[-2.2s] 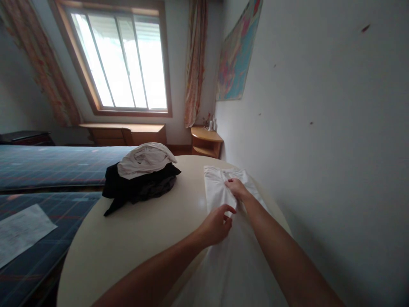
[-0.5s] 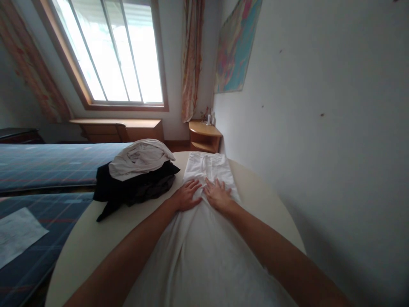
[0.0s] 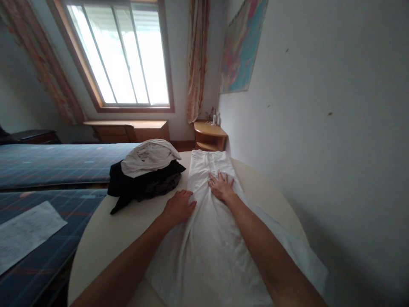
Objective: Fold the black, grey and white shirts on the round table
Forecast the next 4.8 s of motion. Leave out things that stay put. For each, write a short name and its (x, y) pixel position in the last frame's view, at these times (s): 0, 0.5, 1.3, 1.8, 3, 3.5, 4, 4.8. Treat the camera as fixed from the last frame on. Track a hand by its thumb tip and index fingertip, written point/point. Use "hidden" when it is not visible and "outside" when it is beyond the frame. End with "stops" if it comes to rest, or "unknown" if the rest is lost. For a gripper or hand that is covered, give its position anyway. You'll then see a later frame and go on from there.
white shirt: (211, 226) (211, 232) (221, 231) (218, 227) (223, 223) (222, 226) (222, 222) (222, 228)
left hand: (194, 201)/(193, 196) (175, 217)/(172, 221) (203, 230)/(206, 227) (191, 217)/(194, 210) (186, 214)/(191, 207) (195, 225)/(204, 213) (218, 274)/(235, 249) (217, 243)/(221, 244)
right hand: (209, 181)/(210, 174) (205, 213)/(206, 201) (217, 216)/(212, 208) (222, 214)/(219, 208) outside/(186, 305) outside (256, 205)/(258, 206) (239, 249)/(226, 224)

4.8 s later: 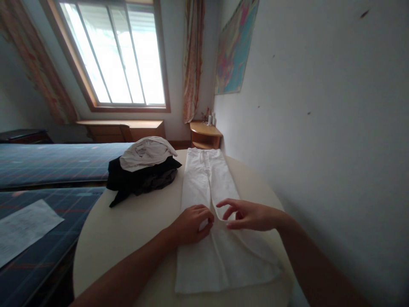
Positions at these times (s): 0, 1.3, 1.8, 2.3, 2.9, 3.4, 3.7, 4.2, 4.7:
left hand: (210, 227)/(214, 227) (235, 293)/(241, 282) (230, 282)/(239, 275) (216, 265)/(224, 260) (183, 227)/(183, 220) (180, 224)/(179, 226) (192, 225)/(191, 221) (213, 264)/(218, 263) (206, 248)/(213, 245)
right hand: (228, 229)/(218, 210) (236, 188)/(237, 185) (229, 196)/(228, 190) (218, 206)/(216, 201) (208, 193)/(210, 197) (207, 195)/(209, 197) (206, 196)/(209, 199) (206, 203)/(209, 204) (205, 202)/(208, 203)

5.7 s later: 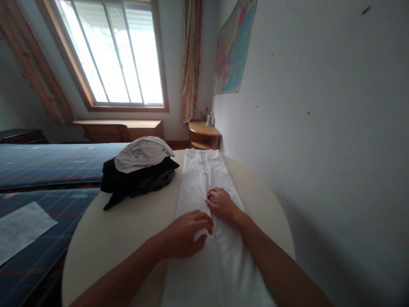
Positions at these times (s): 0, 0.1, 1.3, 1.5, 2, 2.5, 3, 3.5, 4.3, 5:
left hand: (202, 240)/(212, 239) (194, 220)/(203, 216) (180, 202)/(184, 196) (180, 201)/(184, 196) (180, 200)/(183, 196) (178, 198)/(181, 194) (174, 195)/(176, 197) (192, 213)/(195, 199) (218, 252)/(223, 252) (217, 267)/(222, 267)
right hand: (206, 201)/(207, 200) (205, 201)/(206, 201) (210, 277)/(200, 270) (185, 305)/(187, 305) (165, 297)/(174, 300) (148, 304)/(159, 306) (146, 301)/(158, 305) outside (217, 206)/(209, 206) (213, 203)/(207, 203)

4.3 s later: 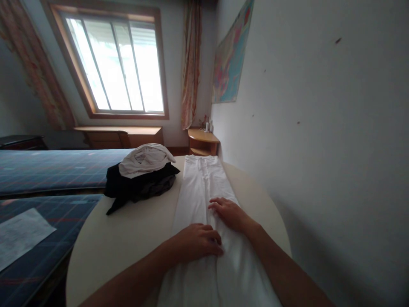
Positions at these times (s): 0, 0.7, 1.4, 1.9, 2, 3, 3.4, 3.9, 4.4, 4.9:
left hand: (218, 254)/(223, 254) (218, 268)/(223, 269) (220, 295)/(225, 298) outside/(219, 301) (223, 294)/(219, 285) (209, 250)/(211, 254) (210, 277)/(224, 243) (215, 298)/(231, 250) (220, 269)/(229, 235) (208, 239)/(207, 224)
right hand: (216, 210)/(209, 210) (213, 207)/(207, 207) (210, 207)/(209, 207) (209, 194)/(206, 192) (207, 190)/(206, 188) (201, 188)/(204, 191) (202, 189)/(204, 181) (205, 192)/(209, 183) (210, 208)/(212, 194) (210, 233)/(207, 212)

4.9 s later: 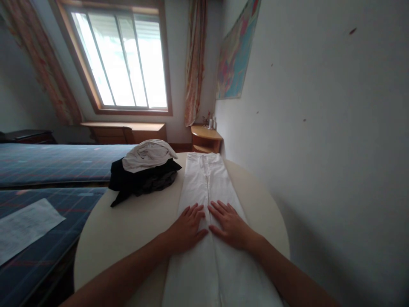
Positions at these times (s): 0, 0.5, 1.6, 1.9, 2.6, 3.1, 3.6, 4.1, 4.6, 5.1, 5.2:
white shirt: (208, 218) (209, 219) (209, 215) (209, 220) (206, 195) (208, 196) (205, 225) (205, 226) (205, 235) (204, 232) (204, 228)
left hand: (206, 233)/(207, 219) outside/(207, 290) (167, 271)/(188, 251) (174, 245)/(180, 249) (188, 196)/(187, 183) (198, 233)/(203, 228) (198, 253)/(203, 246) (190, 222)/(194, 212) (186, 241)/(187, 230) (187, 207)/(187, 205) (189, 188)/(189, 186)
right hand: (209, 228)/(207, 207) (215, 265)/(205, 235) (219, 253)/(216, 256) (222, 259)/(218, 260) (207, 209)/(206, 196) (217, 229)/(213, 224) (211, 270)/(211, 272) (219, 226)/(216, 217) (224, 241)/(223, 236) (225, 209)/(225, 209) (224, 190)/(223, 190)

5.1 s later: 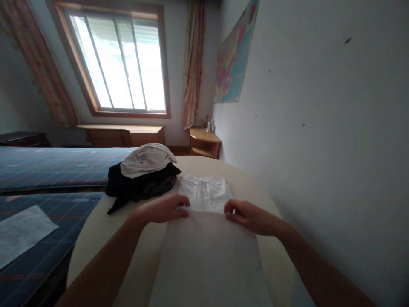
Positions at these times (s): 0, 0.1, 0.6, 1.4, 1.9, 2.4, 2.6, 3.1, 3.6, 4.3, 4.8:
white shirt: (206, 240) (206, 237) (206, 229) (206, 251) (209, 251) (210, 250) (209, 238) (206, 242) (207, 245) stops
left hand: (187, 214)/(187, 211) (189, 194)/(189, 192) (186, 200)/(187, 189) (185, 251)/(191, 230) (185, 219)/(187, 214) (185, 204)/(186, 202) (185, 188)/(185, 186) (180, 194)/(182, 193) (199, 207)/(200, 196) (180, 198)/(176, 191) (177, 199)/(175, 198)
right hand: (227, 215)/(226, 215) (225, 196)/(224, 196) (216, 204)/(214, 194) (221, 264)/(216, 234) (224, 220)/(225, 216) (228, 206)/(226, 207) (226, 186)/(225, 186) (225, 191)/(221, 188) (202, 208)/(202, 196) (225, 198)/(226, 192) (227, 200)/(230, 195)

